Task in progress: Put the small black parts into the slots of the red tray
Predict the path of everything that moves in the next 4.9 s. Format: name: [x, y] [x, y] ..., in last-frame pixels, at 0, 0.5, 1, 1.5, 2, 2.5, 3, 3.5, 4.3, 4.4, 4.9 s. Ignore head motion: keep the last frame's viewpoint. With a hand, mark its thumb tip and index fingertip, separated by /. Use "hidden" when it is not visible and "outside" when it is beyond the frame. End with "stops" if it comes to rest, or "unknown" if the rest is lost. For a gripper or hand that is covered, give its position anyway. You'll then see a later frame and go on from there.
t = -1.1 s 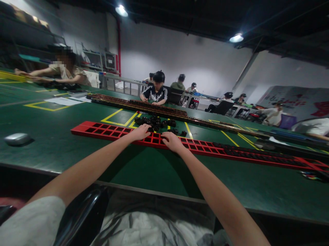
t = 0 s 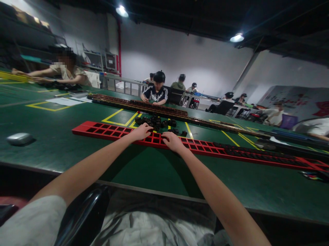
left hand: [150, 132]/[153, 129] [150, 132]/[153, 130] [150, 132]/[153, 132] [150, 132]/[153, 130] [150, 132]/[152, 132] [150, 132]/[153, 132] [154, 135]/[157, 135] [155, 137]/[157, 138] stops

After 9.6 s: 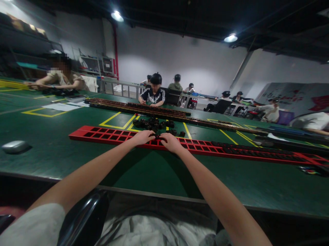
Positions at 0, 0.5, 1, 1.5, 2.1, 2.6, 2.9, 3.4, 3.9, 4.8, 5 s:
small black plastic part: [182, 134] [182, 134] [183, 134] [182, 134] [184, 132] [175, 133] [173, 134] [172, 135] [175, 133] [170, 135] [170, 135]
right hand: [161, 140]/[158, 138] [161, 141]/[158, 138] [184, 135]/[183, 134] [181, 135]/[180, 134] [184, 135]/[183, 129] [173, 136]/[173, 128] [171, 137]/[169, 131] [172, 137]/[169, 134] [175, 135]/[174, 129] [169, 138]/[168, 133] [168, 138]/[168, 134]

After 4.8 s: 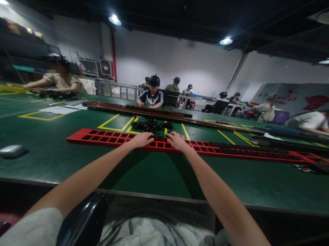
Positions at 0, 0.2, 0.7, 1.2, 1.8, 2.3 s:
right hand: [168, 139]/[166, 134] [167, 139]/[166, 135] [167, 138]/[165, 136] [170, 135]/[169, 134] [172, 139]/[169, 135] [167, 140]/[171, 138]

